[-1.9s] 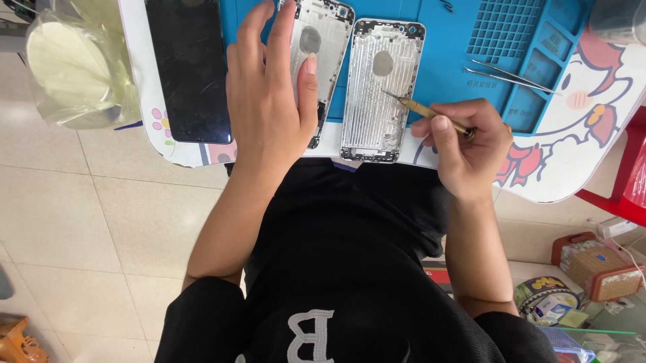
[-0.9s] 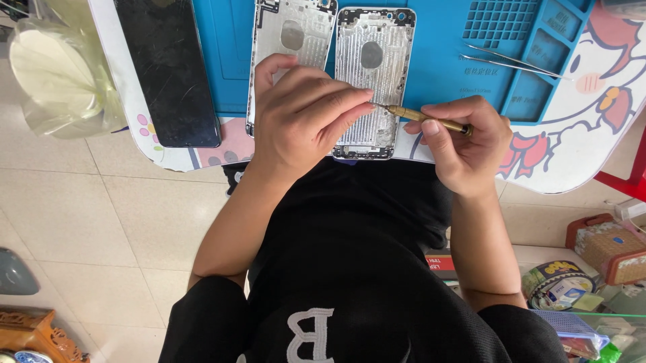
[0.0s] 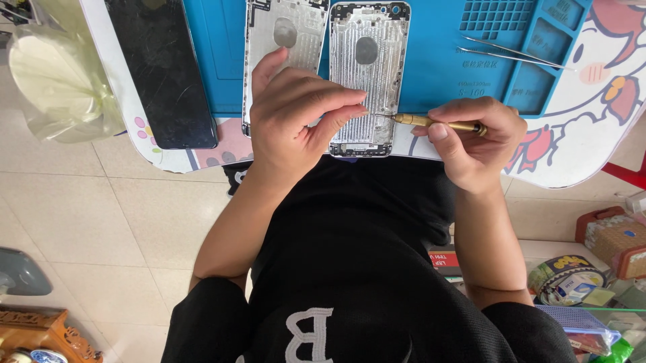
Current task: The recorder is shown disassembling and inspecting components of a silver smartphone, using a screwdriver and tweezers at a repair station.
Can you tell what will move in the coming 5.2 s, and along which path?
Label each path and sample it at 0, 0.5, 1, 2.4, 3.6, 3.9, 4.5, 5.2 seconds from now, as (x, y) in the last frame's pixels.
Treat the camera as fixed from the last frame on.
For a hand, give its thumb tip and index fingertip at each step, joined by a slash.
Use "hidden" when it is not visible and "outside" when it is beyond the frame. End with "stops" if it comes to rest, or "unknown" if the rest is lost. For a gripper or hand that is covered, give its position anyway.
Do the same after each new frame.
gold precision screwdriver: (432, 122) (442, 126) (448, 117) (442, 122) stops
left hand: (366, 108)/(359, 96) (367, 109)/(362, 101) (369, 112)/(363, 101) (381, 120)/(373, 109) stops
right hand: (439, 121)/(442, 116) (435, 129)/(449, 127) (464, 117)/(461, 112) (453, 124)/(452, 116) stops

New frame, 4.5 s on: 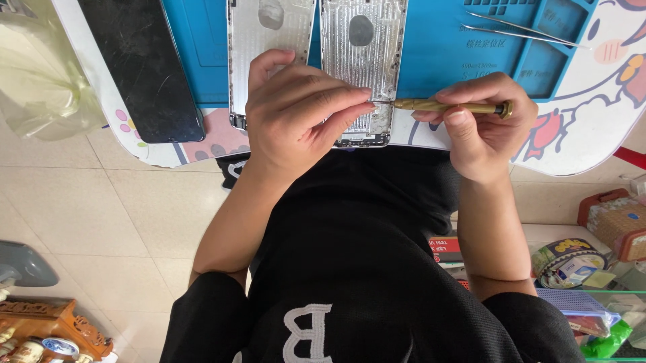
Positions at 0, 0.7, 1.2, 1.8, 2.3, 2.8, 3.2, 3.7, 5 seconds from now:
silver phone housing with black speaker: (268, 44) (268, 44) (268, 44) (259, 51) (297, 63) (332, 76) (351, 81) stops
gold precision screwdriver: (444, 106) (445, 107) (443, 104) (439, 103) (458, 106) (461, 102) (462, 109) (400, 97) (393, 95)
left hand: (373, 106)/(364, 94) (375, 107)/(367, 98) (316, 85)/(261, 21) (288, 97)/(213, 16) (318, 110)/(244, 12) (296, 62)/(318, 24) (292, 55)/(339, 46) (293, 61)/(337, 62) (298, 86)/(328, 109)
right hand: (455, 109)/(455, 100) (458, 109)/(455, 101) (455, 107)/(453, 101) (453, 104)/(454, 95) (478, 108)/(476, 97) (483, 102)/(472, 97) (457, 110)/(474, 104) (387, 92)/(400, 86) (386, 91)/(393, 84)

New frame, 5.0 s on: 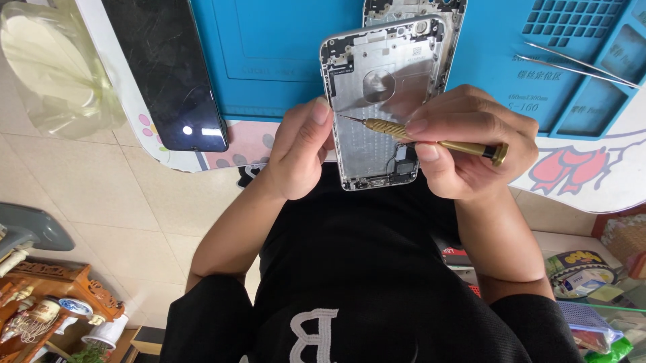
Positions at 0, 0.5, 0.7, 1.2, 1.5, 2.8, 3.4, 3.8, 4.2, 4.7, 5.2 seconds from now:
silver phone housing with black speaker: (380, 105) (380, 108) (380, 109) (380, 111) (377, 111) (375, 112) (374, 112) (377, 112) (375, 106) (367, 109) (365, 112)
gold precision screwdriver: (422, 136) (421, 138) (420, 138) (421, 140) (421, 141) (423, 140) (420, 143) (415, 147) (399, 121) (387, 119) (384, 120)
left hand: (319, 105)/(347, 128) (321, 108)/(358, 116) (318, 114)/(355, 121) (323, 115)/(345, 135) (318, 115)/(327, 147) (318, 114)/(348, 126) (312, 115)/(318, 151) (317, 114)/(329, 141) (312, 103)/(341, 124) (302, 91)/(354, 95) (303, 91)/(357, 91)
right hand: (415, 132)/(424, 123) (414, 136)/(421, 124) (414, 137)/(422, 126) (415, 135)/(421, 128) (414, 138)/(422, 128) (415, 137)/(423, 128) (414, 139)/(421, 133) (404, 142)/(426, 132) (412, 125)/(421, 117) (384, 126)/(403, 106) (385, 123)/(406, 110)

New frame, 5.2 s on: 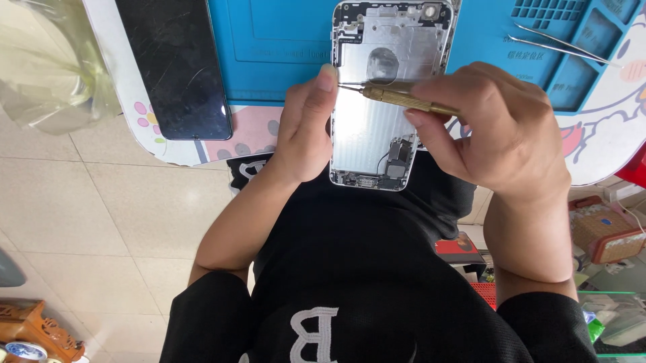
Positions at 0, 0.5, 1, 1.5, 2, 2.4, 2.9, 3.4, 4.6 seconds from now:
silver phone housing with black speaker: (382, 97) (385, 98) (384, 99) (382, 100) (385, 98) (383, 96) (318, 76) (350, 55) (354, 63)
gold precision screwdriver: (408, 100) (412, 96) (416, 98) (410, 99) (413, 100) (415, 104) (547, 46) (515, 57) (534, 66)
left hand: (321, 77)/(369, 80) (326, 79)/(368, 95) (328, 78)/(374, 85) (326, 78)/(373, 82) (329, 80)/(371, 88) (327, 79)/(366, 92) (265, 55)/(302, 41) (296, 30)/(330, 8) (306, 50)/(332, 23)
right hand: (406, 105)/(432, 87) (405, 107)/(433, 87) (399, 108)/(434, 85) (396, 114)/(427, 80) (409, 98)/(429, 96) (420, 104)/(426, 97) (546, 74)/(558, 44) (507, 87)/(507, 71) outside

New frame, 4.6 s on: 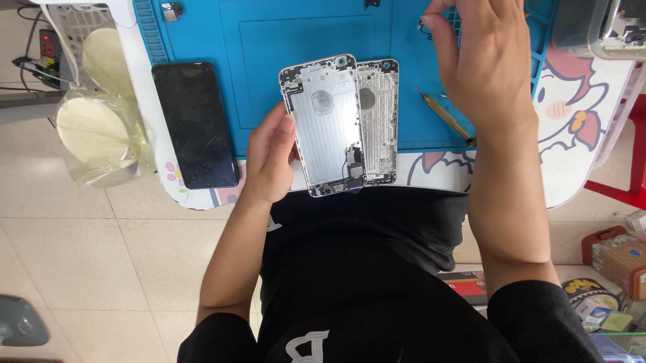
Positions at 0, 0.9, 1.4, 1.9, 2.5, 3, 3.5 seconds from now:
silver phone housing with black speaker: (325, 125) (377, 144) (380, 148) (380, 146) (376, 155) (379, 148) (391, 160)
small black flex cable part: (425, 29) (377, 91) (373, 96) (373, 94) (376, 108) (364, 95) (371, 98)
left hand: (288, 120)/(307, 100) (351, 131)/(349, 96) (358, 134)/(356, 97) (357, 133)/(353, 95) (359, 114)/(358, 110) (345, 101)/(338, 56) (346, 105)/(341, 66)
right hand: (440, 23)/(441, 18) (393, 91)/(397, 83) (381, 90)/(393, 87) (389, 89)/(388, 86) (382, 95)/(389, 84) (385, 131)/(389, 65) (412, 84)/(374, 77)

